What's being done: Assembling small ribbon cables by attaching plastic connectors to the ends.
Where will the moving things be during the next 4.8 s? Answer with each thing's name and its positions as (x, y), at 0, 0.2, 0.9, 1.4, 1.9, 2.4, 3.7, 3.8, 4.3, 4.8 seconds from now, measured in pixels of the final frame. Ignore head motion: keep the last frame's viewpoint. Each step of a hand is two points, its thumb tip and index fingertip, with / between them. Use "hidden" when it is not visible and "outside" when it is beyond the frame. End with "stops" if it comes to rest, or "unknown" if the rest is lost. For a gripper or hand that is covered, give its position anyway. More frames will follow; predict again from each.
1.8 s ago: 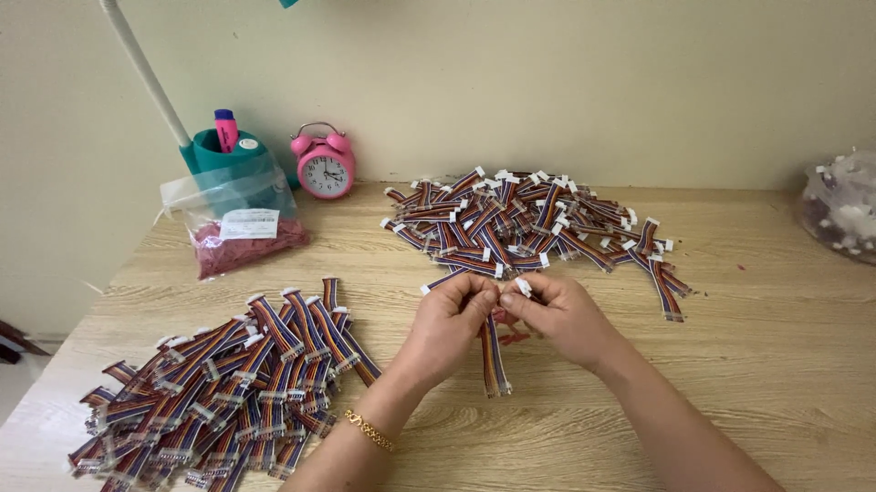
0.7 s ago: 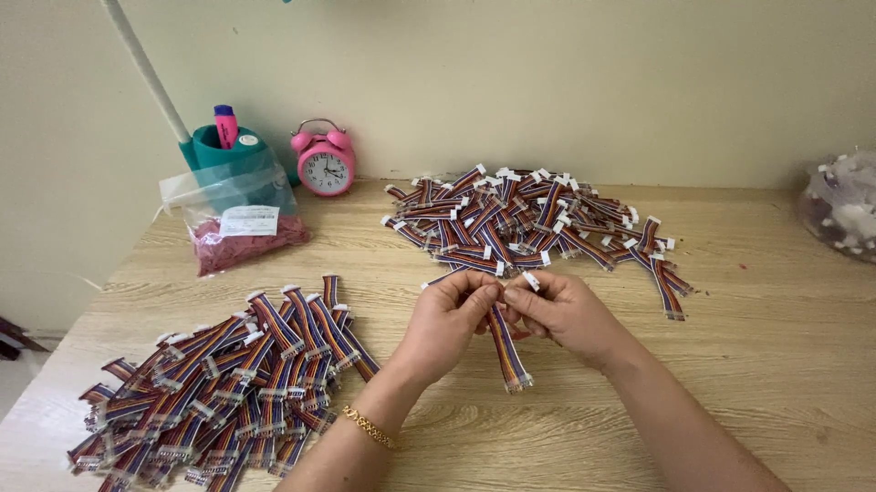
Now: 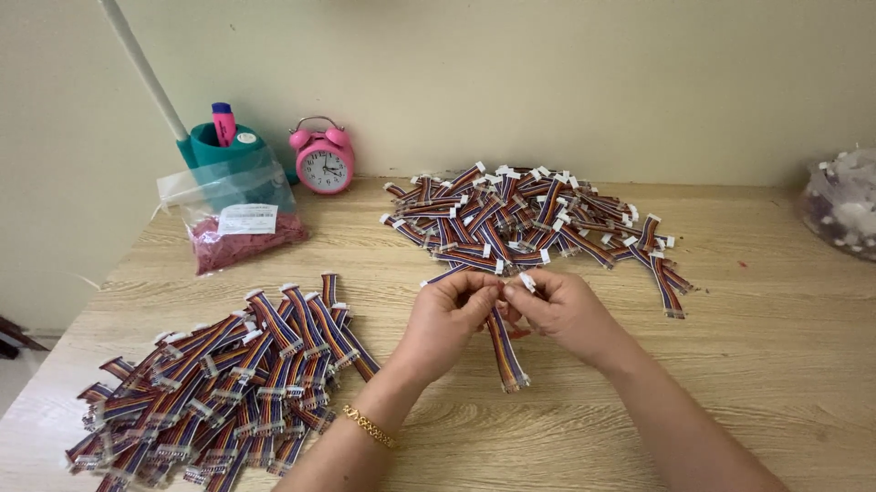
striped ribbon cable with white connector: (501, 342) (497, 341) (496, 343) (496, 340) (486, 328) (491, 324) (493, 324) (491, 322) (499, 330) (496, 340)
striped ribbon cable with white connector: (537, 290) (534, 291) (539, 290) (541, 285) (596, 268) (584, 345) (549, 319) (571, 332) (597, 373) (535, 270)
small red plastic strip: hidden hidden hidden hidden (556, 366) (556, 366) (515, 330) hidden hidden hidden
left hand: (504, 291)/(507, 285) (501, 294)/(504, 286) (498, 299)/(505, 290) (504, 299)/(508, 289) (483, 288)/(488, 279) (477, 284)/(491, 269) (478, 285)/(496, 273) (476, 282)/(492, 270) (481, 288)/(495, 275) (498, 274)/(503, 283)
right hand: (504, 297)/(497, 300) (497, 297)/(492, 294) (500, 289)/(495, 294) (511, 288)/(511, 294) (573, 287)/(569, 268) (585, 373)/(582, 357) (535, 348)/(540, 338) (565, 365)/(565, 355) (593, 375)/(576, 373) (515, 266)/(510, 275)

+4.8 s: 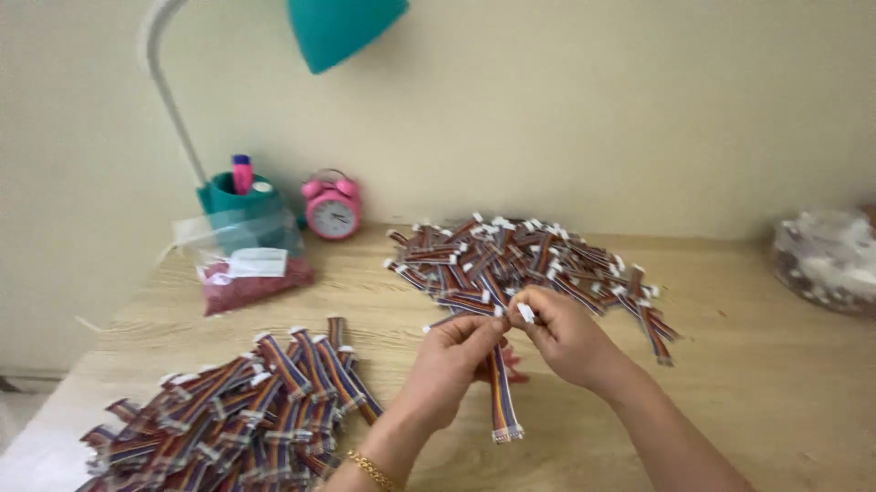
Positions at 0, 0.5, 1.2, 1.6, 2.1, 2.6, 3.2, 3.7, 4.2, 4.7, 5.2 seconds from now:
striped ribbon cable with white connector: (500, 387) (471, 391) (474, 387) (481, 393) (492, 393) (489, 333) (497, 332) stops
striped ribbon cable with white connector: (535, 320) (529, 338) (526, 333) (525, 337) (532, 342) (510, 356) (523, 338) (527, 335) (522, 337) (522, 339) (515, 341)
small red plastic strip: hidden hidden hidden hidden (507, 325) (490, 336) hidden hidden hidden hidden hidden
left hand: (501, 323)/(506, 332) (495, 340)/(491, 346) (486, 323)/(489, 333) (491, 326)/(498, 329) (492, 328)/(505, 333) (470, 323)/(467, 310) (486, 325)/(475, 313) (487, 326)/(476, 318) (482, 329)/(483, 321) (483, 329)/(483, 324) (477, 331)/(475, 324)
right hand: (517, 315)/(512, 324) (513, 337)/(501, 327) (495, 345)/(491, 319) (496, 350)/(493, 319) (499, 351)/(502, 335) (498, 371)/(492, 336) (501, 348)/(498, 326) (499, 345)/(496, 325) (496, 346)/(490, 321) (494, 347)/(489, 322) (499, 352)/(488, 321)

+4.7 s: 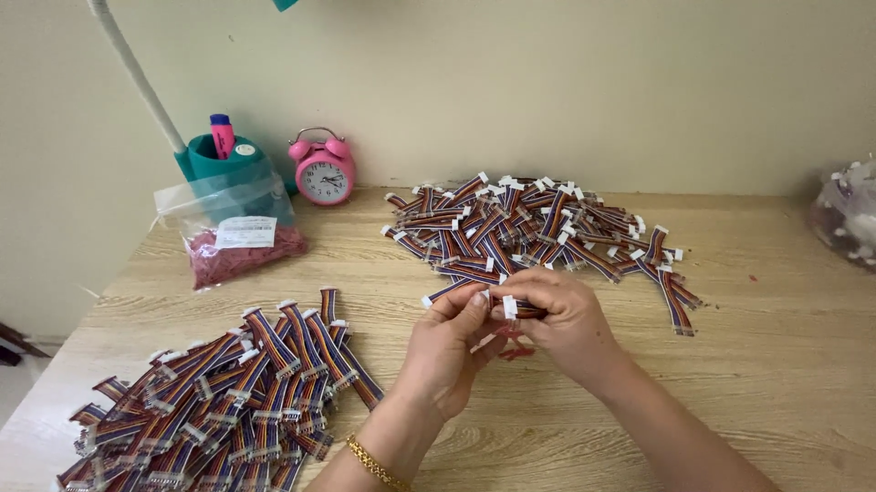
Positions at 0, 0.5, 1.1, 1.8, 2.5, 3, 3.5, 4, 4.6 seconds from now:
striped ribbon cable with white connector: (501, 302) (501, 301) (501, 302) (497, 288) (437, 251) (455, 258) (460, 273) (479, 284) (481, 297)
striped ribbon cable with white connector: (526, 310) (518, 312) (518, 311) (517, 294) (514, 307) (485, 331) (528, 292) (540, 278) (518, 305)
left hand: (483, 298)/(483, 293) (478, 301)/(475, 293) (479, 300)/(478, 292) (463, 289)/(468, 275) (402, 266)/(405, 257) (411, 267)/(415, 258) (421, 274)/(423, 265) (470, 287)/(478, 276) (483, 289)/(487, 295)
right hand: (495, 319)/(489, 291) (501, 323)/(488, 291) (498, 325)/(487, 293) (504, 306)/(497, 280) (487, 331)/(477, 316) (495, 339)/(480, 328) (504, 292)/(500, 296) (497, 297)/(497, 276) (499, 317)/(485, 290)

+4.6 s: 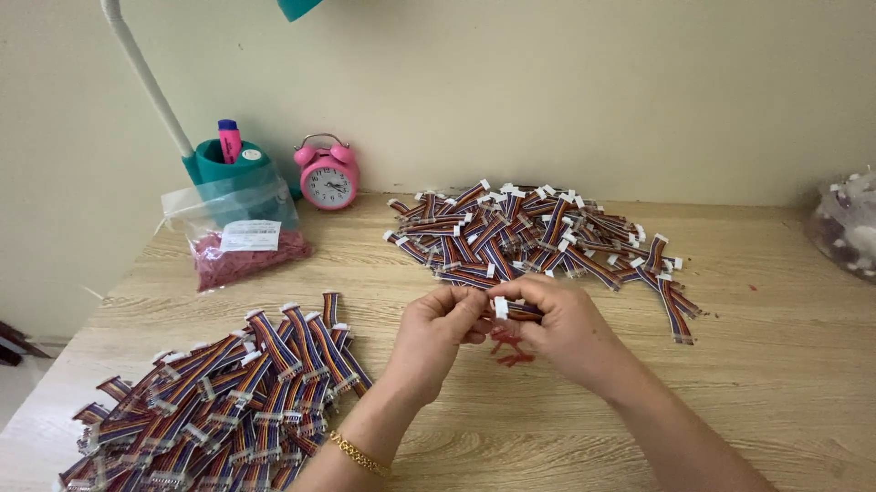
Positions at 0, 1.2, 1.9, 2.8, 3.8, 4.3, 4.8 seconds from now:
striped ribbon cable with white connector: (482, 303) (497, 304) stops
left hand: (484, 295)/(488, 302) (484, 298)/(481, 290) (481, 304)/(475, 297) (479, 304)/(477, 291) (480, 302)/(479, 292) (486, 306)/(481, 291) (476, 304)/(469, 284)
right hand: (499, 323)/(486, 296) (498, 319)/(495, 296) (491, 320)/(490, 299) (487, 319)/(488, 298) (522, 325)/(492, 292) (516, 322)/(488, 291) (503, 325)/(491, 295)

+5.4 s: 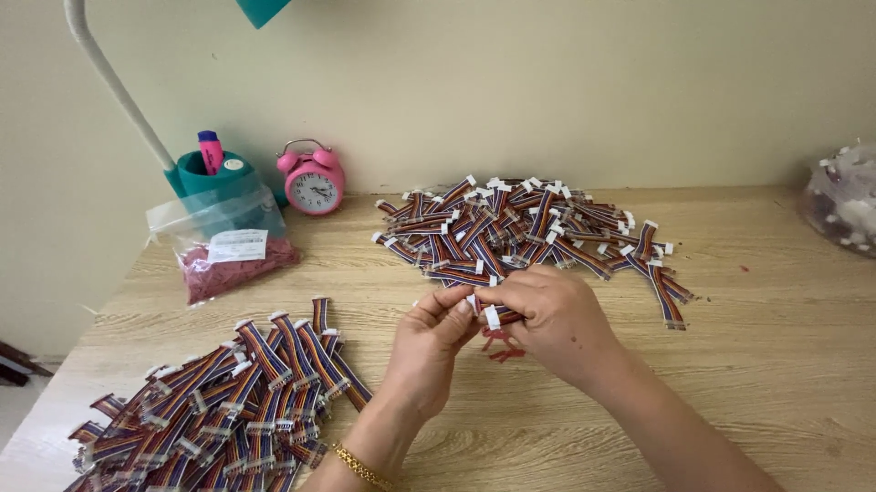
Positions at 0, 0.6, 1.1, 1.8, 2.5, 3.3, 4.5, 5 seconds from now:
striped ribbon cable with white connector: (489, 306) (489, 304) (489, 304) (493, 312) (482, 291) (483, 308) (458, 285) (355, 320)
striped ribbon cable with white connector: (508, 316) (508, 313) (508, 315) (511, 321) (523, 289) (497, 312) (501, 300) (522, 295)
left hand: (470, 306)/(468, 293) (466, 303)/(466, 292) (467, 304)/(464, 291) (471, 309)/(471, 298) (449, 293)/(453, 280) (471, 306)/(479, 297) (425, 280)/(437, 260) (375, 290)/(368, 275)
right hand: (507, 322)/(476, 291) (482, 330)/(478, 289) (497, 326)/(478, 292) (483, 325)/(478, 305) (509, 299)/(512, 285) (493, 308)/(498, 323) (507, 308)/(490, 316) (505, 316)/(506, 307)

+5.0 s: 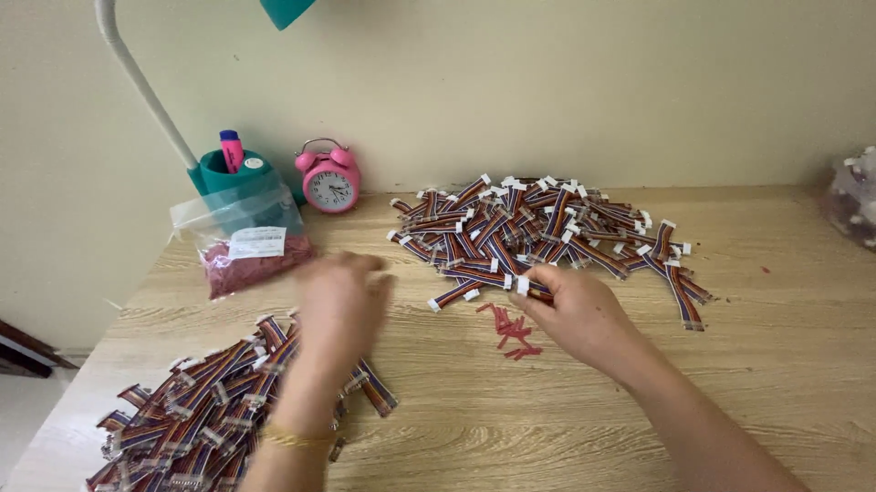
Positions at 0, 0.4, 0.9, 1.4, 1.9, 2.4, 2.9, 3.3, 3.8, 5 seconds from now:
striped ribbon cable with white connector: (373, 312) (300, 336) stops
striped ribbon cable with white connector: (538, 290) (532, 311) (524, 308) (526, 335) (515, 343) (518, 315) (533, 284) (536, 281) (527, 297) (532, 305)
striped ribbon cable with white connector: (454, 294) (456, 289) (481, 272) (467, 271) (473, 273) (475, 273) (487, 290) (494, 289) (501, 300) (494, 299)
left hand: (391, 283)/(384, 269) (439, 312)/(428, 298) (451, 291)/(451, 277) (446, 284)/(447, 270) (448, 285)/(452, 269) (448, 288)/(452, 276) (477, 292)/(478, 277) (488, 293)/(491, 281) (504, 305)/(507, 298) (480, 290)/(485, 281)
right hand: (521, 310)/(521, 302) (536, 333)/(521, 321) (525, 323)/(507, 307) (515, 355)/(510, 341) (516, 353)/(509, 342) (512, 329)/(508, 314) (504, 302)/(495, 293) (512, 291)/(507, 289) (504, 308)/(493, 296) (514, 315)/(506, 283)

